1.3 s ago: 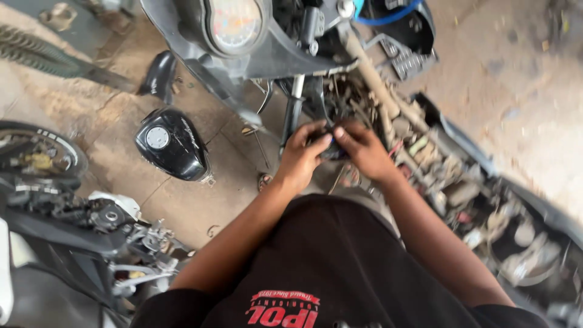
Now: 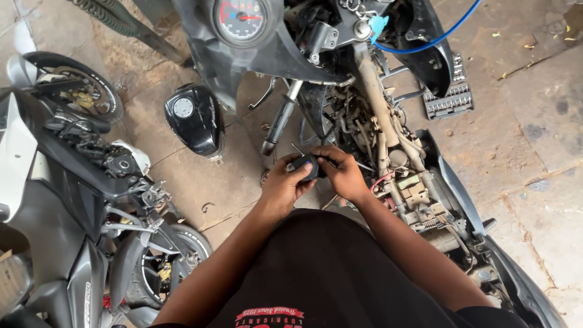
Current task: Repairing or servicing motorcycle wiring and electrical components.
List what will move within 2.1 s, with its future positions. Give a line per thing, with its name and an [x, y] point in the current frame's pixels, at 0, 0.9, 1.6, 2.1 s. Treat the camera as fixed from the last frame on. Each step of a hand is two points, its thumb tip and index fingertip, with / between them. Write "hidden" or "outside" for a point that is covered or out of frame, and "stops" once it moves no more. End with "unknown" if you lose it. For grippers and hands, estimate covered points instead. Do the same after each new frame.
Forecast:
left hand: [307, 165]/[301, 157] [304, 151]/[305, 153] [306, 150]/[305, 152] [316, 158]/[307, 150]

